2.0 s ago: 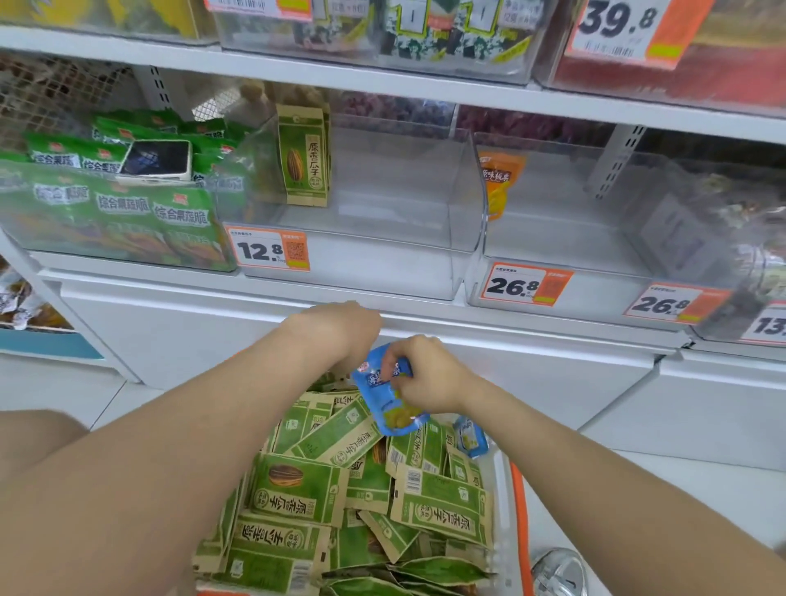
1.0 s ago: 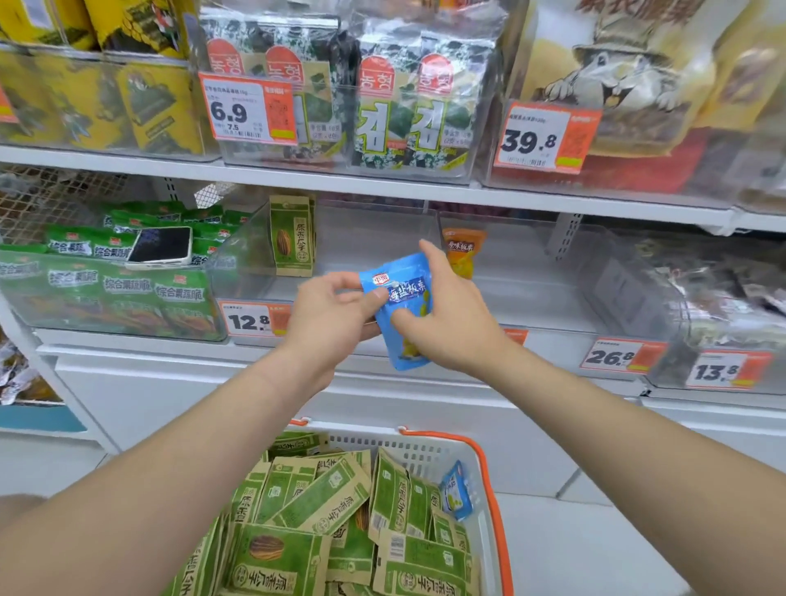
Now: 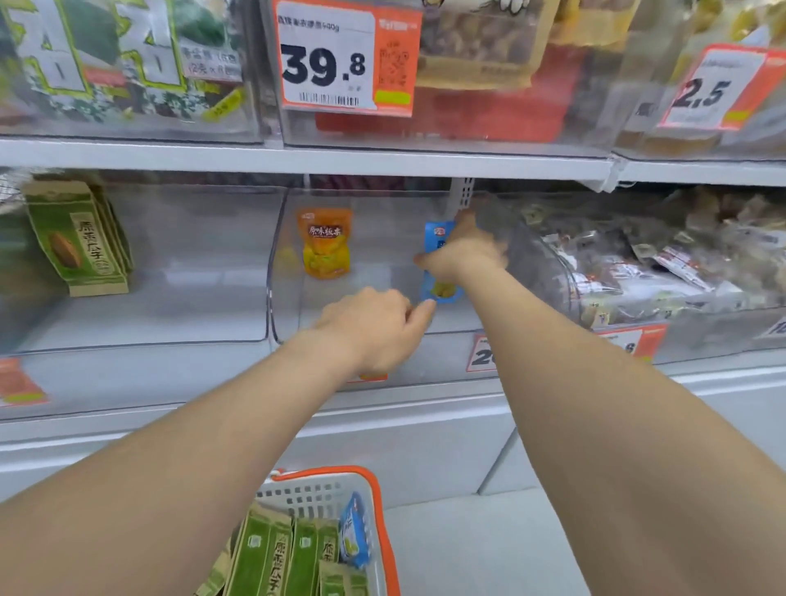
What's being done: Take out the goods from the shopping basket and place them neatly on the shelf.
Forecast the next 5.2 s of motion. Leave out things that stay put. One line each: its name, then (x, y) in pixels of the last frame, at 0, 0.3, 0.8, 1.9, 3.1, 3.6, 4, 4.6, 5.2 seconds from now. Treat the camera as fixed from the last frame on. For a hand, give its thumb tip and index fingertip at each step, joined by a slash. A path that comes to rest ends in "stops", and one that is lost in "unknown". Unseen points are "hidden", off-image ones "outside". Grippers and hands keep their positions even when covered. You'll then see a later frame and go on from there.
blue snack pouch: (441, 259) (440, 242) (443, 243) (450, 236) stops
green sunflower seed packet: (344, 581) (344, 581) (344, 581) (344, 581) (344, 581) outside (322, 548) (264, 460) (239, 461)
left hand: (433, 299)/(388, 336) (427, 311)/(401, 354) (430, 310)/(403, 363) (433, 309)/(404, 361) outside outside outside/(234, 590) (167, 496)/(190, 492) (130, 447)/(183, 450)
right hand: (420, 257)/(462, 220) (425, 234)/(475, 197) (445, 241)/(482, 199) (441, 281)/(438, 251) outside outside outside (209, 442)/(218, 454) (124, 417)/(158, 454)

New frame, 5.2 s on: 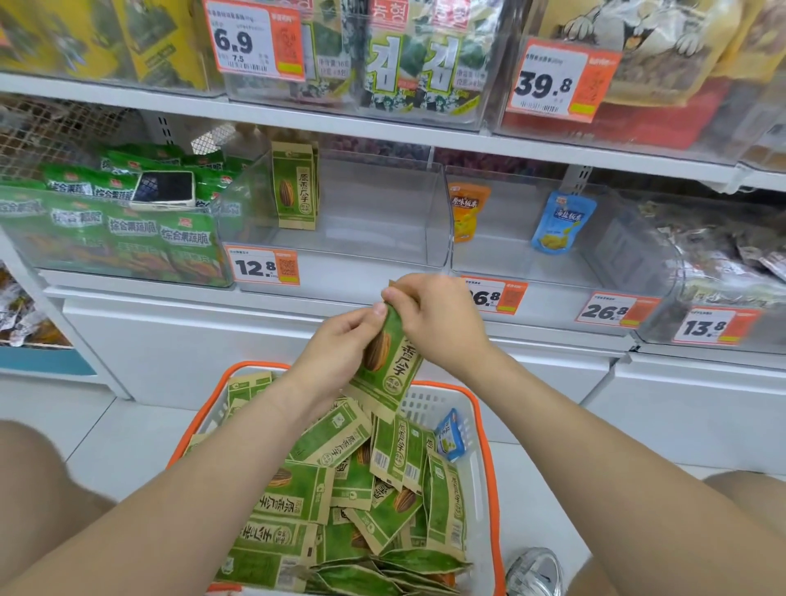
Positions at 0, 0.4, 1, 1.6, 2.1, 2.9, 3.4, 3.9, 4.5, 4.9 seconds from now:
green sunflower seed packet: (388, 358) (381, 298) (355, 214) (303, 191) (296, 190) (283, 174) stops
green sunflower seed packet: (329, 436) (329, 436) (329, 436) (329, 436) (329, 436) (329, 436) (329, 436) (330, 432) (306, 266) (307, 257)
left hand: (383, 308)/(402, 320) (359, 250)/(378, 258) (272, 219)/(279, 235) (303, 228)/(275, 252) (303, 229)/(275, 250) (282, 246)/(272, 261) (310, 359)/(304, 368) (293, 350)/(299, 356) (318, 263)/(318, 242) (278, 189)/(308, 214)
right hand: (386, 288)/(402, 313) (379, 244)/(389, 264) (350, 187)/(353, 200) (301, 186)/(308, 174) (300, 185)/(321, 187) (311, 289)/(320, 294) (346, 425)/(327, 410) (326, 419)/(329, 409) (328, 206)/(321, 237) (316, 207)/(319, 227)

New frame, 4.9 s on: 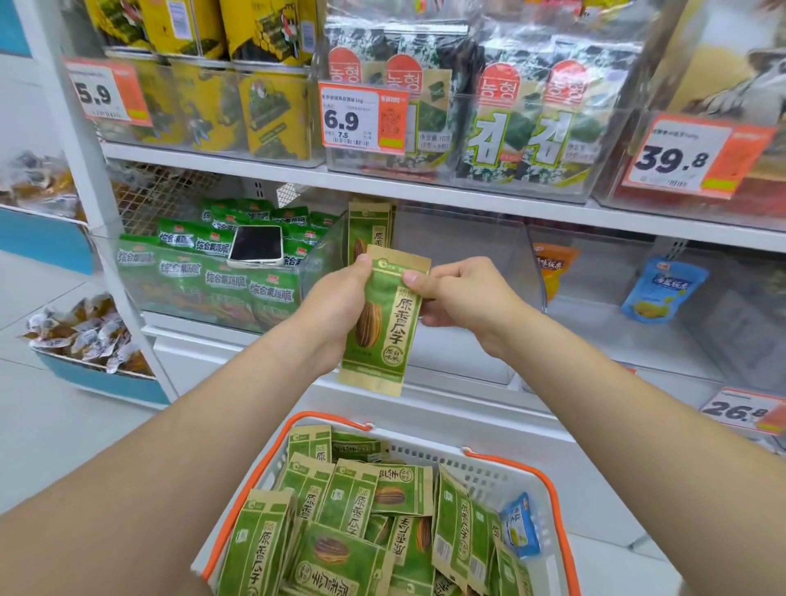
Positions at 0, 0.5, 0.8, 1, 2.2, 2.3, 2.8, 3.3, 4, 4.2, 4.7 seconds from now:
green sunflower seed packet: (384, 320) (374, 327) (370, 309) (389, 264) (368, 255) (370, 257) (363, 251) (364, 261) (404, 262) (425, 266) (414, 292)
left hand: (368, 258)/(395, 282) (380, 257)/(380, 299) (366, 252)/(377, 270) (345, 230)/(366, 260) (378, 331)/(349, 321) (378, 331)/(349, 321) (379, 330)/(345, 321) (381, 330)/(346, 322) (393, 272)/(389, 282) (407, 286)/(408, 286) (386, 309)/(393, 306)
right hand: (406, 277)/(405, 296) (400, 282)/(402, 300) (390, 282)/(389, 282) (392, 261)/(393, 251) (371, 258)/(391, 261) (368, 263)/(386, 268) (365, 258)/(383, 254) (353, 260)/(374, 266) (426, 277)/(413, 268) (452, 245)/(446, 257) (448, 273)/(439, 277)

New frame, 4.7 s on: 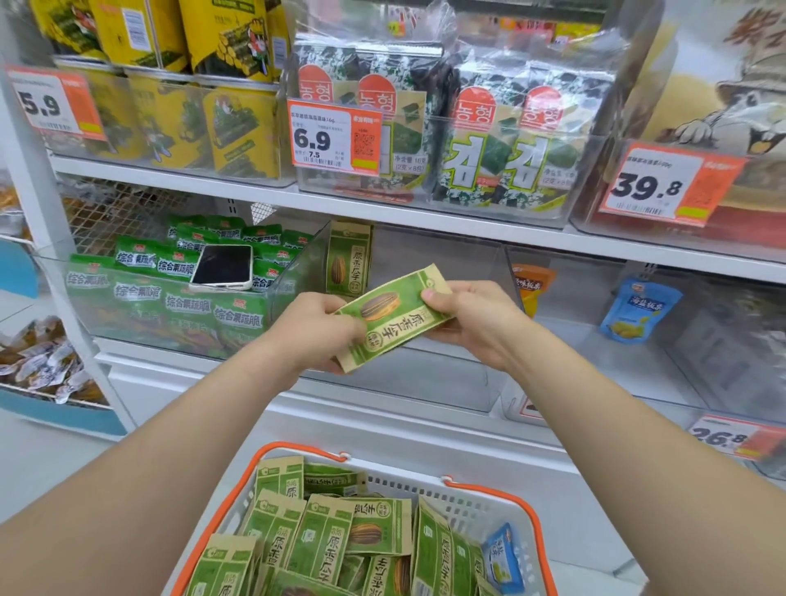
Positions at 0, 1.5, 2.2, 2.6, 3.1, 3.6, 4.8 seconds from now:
green sunflower seed packet: (391, 317) (360, 345) (374, 284) (342, 308) (332, 289) (340, 267) (339, 260)
left hand: (361, 336)/(368, 333) (372, 278)/(375, 313) (301, 307)/(316, 315) (315, 314)/(310, 319) (316, 309)/(312, 313) stops
right hand: (426, 297)/(417, 301) (390, 297)/(409, 318) (390, 271)/(387, 290) (328, 323)/(347, 326) (334, 321)/(341, 308) (332, 276)/(363, 250) (319, 274)/(341, 281)

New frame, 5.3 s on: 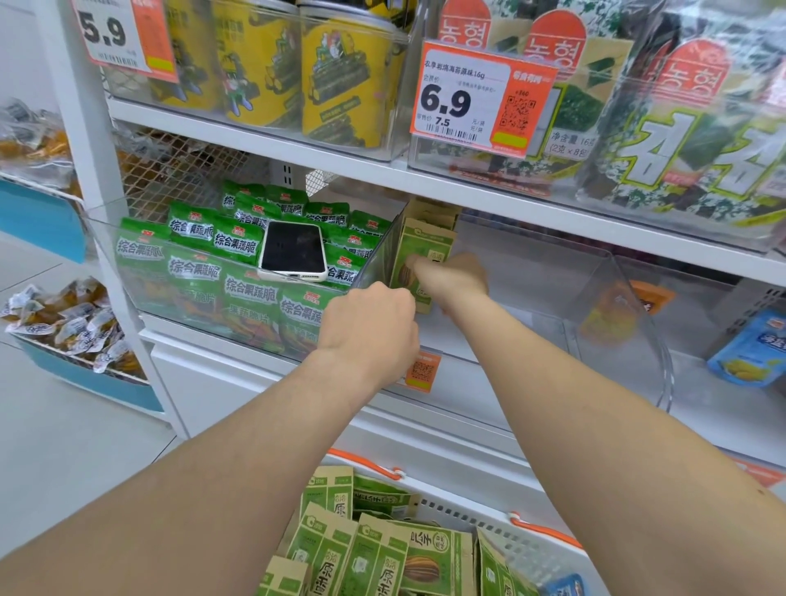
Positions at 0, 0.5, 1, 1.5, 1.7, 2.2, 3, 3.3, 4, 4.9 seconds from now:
green sunflower seed packet: outside outside outside outside (371, 578) (430, 408) (453, 367) (443, 353) (460, 303) (419, 275)
left hand: (401, 311)/(393, 318) (417, 340)/(384, 349) (417, 508)/(390, 497) (407, 499)/(387, 506) (368, 495)/(381, 496) (520, 442)/(489, 423) (476, 307)/(488, 327) (462, 285)/(464, 314) (438, 248)/(443, 288) (419, 323)/(397, 336)
right hand: (410, 257)/(430, 275) (470, 325)/(465, 331) (454, 566)/(458, 560) outside outside (494, 329)/(526, 388) (492, 308)/(526, 343) (492, 314)/(508, 344) (486, 283)/(483, 315) (423, 277)/(439, 276)

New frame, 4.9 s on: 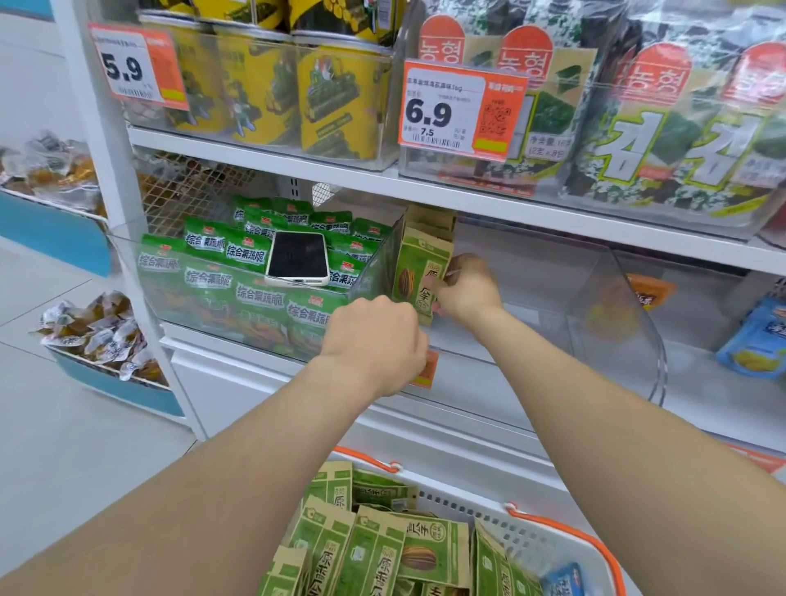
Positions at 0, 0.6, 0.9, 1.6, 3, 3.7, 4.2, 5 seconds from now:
green sunflower seed packet: (372, 554) (372, 554) (372, 554) (372, 554) (372, 554) outside (358, 542) (435, 384)
left hand: (416, 320)/(395, 334) (413, 318)/(398, 330) (415, 318)/(396, 331) (408, 322)/(393, 335) (391, 435)/(375, 436) (388, 468)/(371, 467) (353, 481)/(374, 468) (468, 365)/(476, 372)
right hand: (423, 279)/(438, 277) (403, 267)/(424, 282) (405, 267)/(425, 279) (419, 257)/(436, 279) (424, 405)/(428, 409) outside/(345, 505) (369, 523)/(394, 537) (476, 327)/(505, 368)

